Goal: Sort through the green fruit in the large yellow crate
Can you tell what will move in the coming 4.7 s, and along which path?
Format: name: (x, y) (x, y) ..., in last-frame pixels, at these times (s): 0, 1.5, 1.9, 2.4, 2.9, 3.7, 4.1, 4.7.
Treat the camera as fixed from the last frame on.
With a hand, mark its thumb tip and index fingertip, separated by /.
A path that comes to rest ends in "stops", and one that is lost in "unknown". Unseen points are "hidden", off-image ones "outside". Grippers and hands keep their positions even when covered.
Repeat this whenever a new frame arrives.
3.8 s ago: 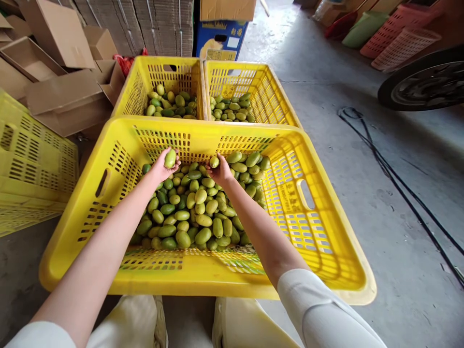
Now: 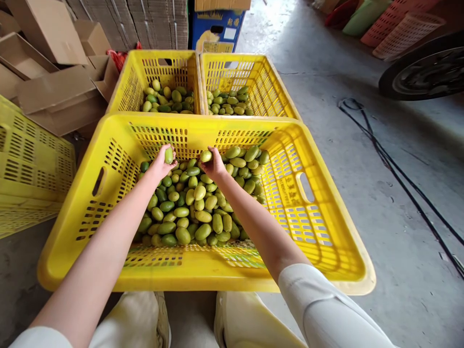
smooth green oval fruit: (169, 156) (166, 157) (173, 158) (171, 161) (173, 161) (178, 160) (173, 162) (173, 156)
yellowish-green oblong fruit: (206, 156) (206, 162) (200, 164) (201, 167) (201, 168) (202, 165) stops
left hand: (172, 144)/(172, 148) (165, 145)/(173, 148) (179, 151)/(177, 151) (182, 149)/(178, 155) (182, 152)/(179, 154) (188, 154)/(186, 151) (183, 153)/(182, 154) (181, 146)/(179, 147)
right hand: (205, 144)/(206, 151) (198, 150)/(203, 151) (191, 151)/(197, 155) (191, 146)/(197, 156) (188, 157)/(196, 156) (193, 153)/(200, 153) (199, 148)/(199, 153) (192, 150)/(199, 152)

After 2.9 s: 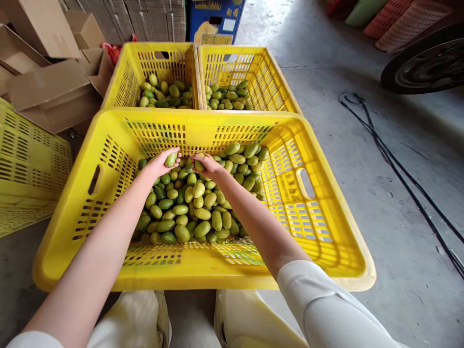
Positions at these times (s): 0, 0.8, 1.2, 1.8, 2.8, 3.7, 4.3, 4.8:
yellowish-green oblong fruit: (199, 165) (201, 162) (201, 159) (201, 160) (197, 157) (198, 155) (200, 158) (198, 153)
right hand: (186, 154)/(194, 153) (191, 150)/(198, 150) (197, 145)/(198, 150) (191, 147)/(197, 149) (193, 143)/(197, 146) (195, 144)/(194, 147) (195, 143)/(197, 147) (199, 138)/(196, 143)

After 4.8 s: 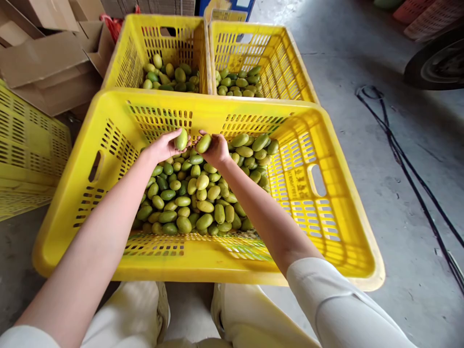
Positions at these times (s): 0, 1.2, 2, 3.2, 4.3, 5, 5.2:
smooth green oval fruit: (181, 140) (166, 140) (164, 141) (185, 125) (165, 154) (180, 165) (171, 160)
yellowish-green oblong fruit: (204, 143) (206, 152) (212, 144) (214, 130) (248, 163) (231, 165) (239, 171)
left hand: (185, 128)/(184, 132) (174, 124)/(172, 131) (173, 130)/(171, 131) (189, 115)/(188, 114) (175, 157)/(170, 147) (181, 162)/(183, 156) (174, 150)/(176, 152)
right hand: (206, 127)/(202, 132) (201, 135)/(207, 138) (198, 137)/(206, 136) (213, 113)/(213, 118) (241, 159)/(242, 155) (235, 161)/(230, 156) (233, 163)/(230, 163)

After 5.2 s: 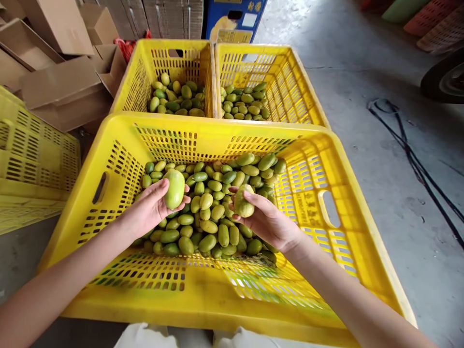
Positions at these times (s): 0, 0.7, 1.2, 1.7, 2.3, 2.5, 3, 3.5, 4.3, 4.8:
smooth green oval fruit: (174, 189) (182, 192) (158, 199) (162, 184) (177, 187) (160, 184) (164, 175) (157, 183) (158, 176) (159, 182)
yellowish-green oblong fruit: (244, 200) (240, 197) (249, 197) (249, 191) (254, 190) (267, 195) (245, 187) (249, 192) (239, 191) (251, 200)
left hand: (177, 180)/(179, 179) (174, 184)/(183, 177) (172, 181)/(167, 184) (166, 166)/(169, 172) (171, 178)/(172, 175) (159, 171)/(168, 173) (162, 170)/(163, 165) (154, 161)/(165, 171) (152, 156)/(158, 166) (152, 172)/(162, 171)
right hand: (238, 192)/(235, 190) (244, 188)/(231, 182) (249, 184)/(233, 183) (250, 188)/(245, 185) (254, 175)/(246, 182) (254, 175)/(248, 184) (249, 181)/(244, 179) (247, 178)/(235, 183) (241, 183)/(243, 187) (249, 184)/(247, 190)

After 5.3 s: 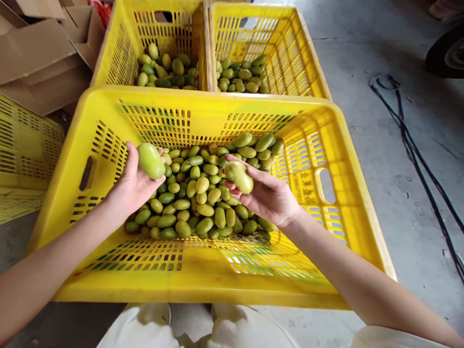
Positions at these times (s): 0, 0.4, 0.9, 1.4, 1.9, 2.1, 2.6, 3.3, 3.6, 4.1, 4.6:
smooth green oval fruit: (151, 160) (147, 166) (158, 161) (146, 175) (162, 178) (160, 176) (156, 172) (167, 177) (155, 178) (156, 178) (145, 167)
yellowish-green oblong fruit: (239, 177) (239, 172) (254, 182) (252, 183) (248, 187) (253, 193) (242, 181) (236, 179) (252, 186) (239, 173) (257, 174)
left hand: (143, 134)/(153, 151) (141, 151)/(155, 153) (157, 148)/(153, 153) (154, 152)/(146, 160) (164, 162)/(172, 160) (167, 154)/(173, 157) (156, 159)/(164, 157) (168, 164)/(170, 163) (168, 160)/(166, 166) (161, 162)/(166, 161) (159, 151)/(158, 150)
right hand: (244, 168)/(229, 161) (246, 163)/(234, 164) (252, 165)/(247, 168) (251, 173)/(245, 165) (241, 182)/(239, 171) (244, 169)/(240, 170) (235, 169)/(229, 168) (239, 168)/(237, 170) (239, 172)/(240, 166) (248, 163)/(240, 160) (249, 160)/(244, 162)

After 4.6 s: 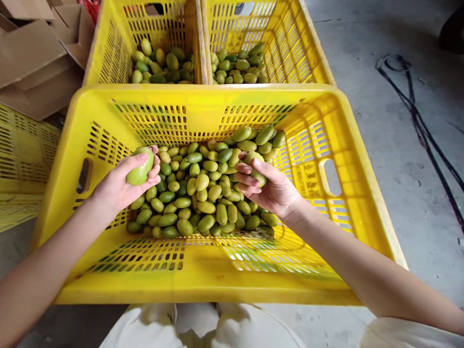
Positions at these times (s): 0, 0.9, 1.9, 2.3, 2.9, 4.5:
smooth green oval fruit: (140, 167) (150, 161) (148, 168) (157, 162) (146, 157) (125, 163)
yellowish-green oblong fruit: (255, 169) (252, 178) (254, 172) (239, 178) (243, 164) (249, 163)
left hand: (153, 150)/(152, 149) (160, 160)/(157, 155) (148, 152)/(162, 155) (162, 153)/(158, 152) (144, 141)/(151, 140) (126, 146)/(133, 148)
right hand: (247, 154)/(242, 157) (242, 158)/(239, 156) (243, 154)/(240, 170) (228, 172)/(229, 172) (246, 149)/(237, 157) (255, 149)/(247, 150)

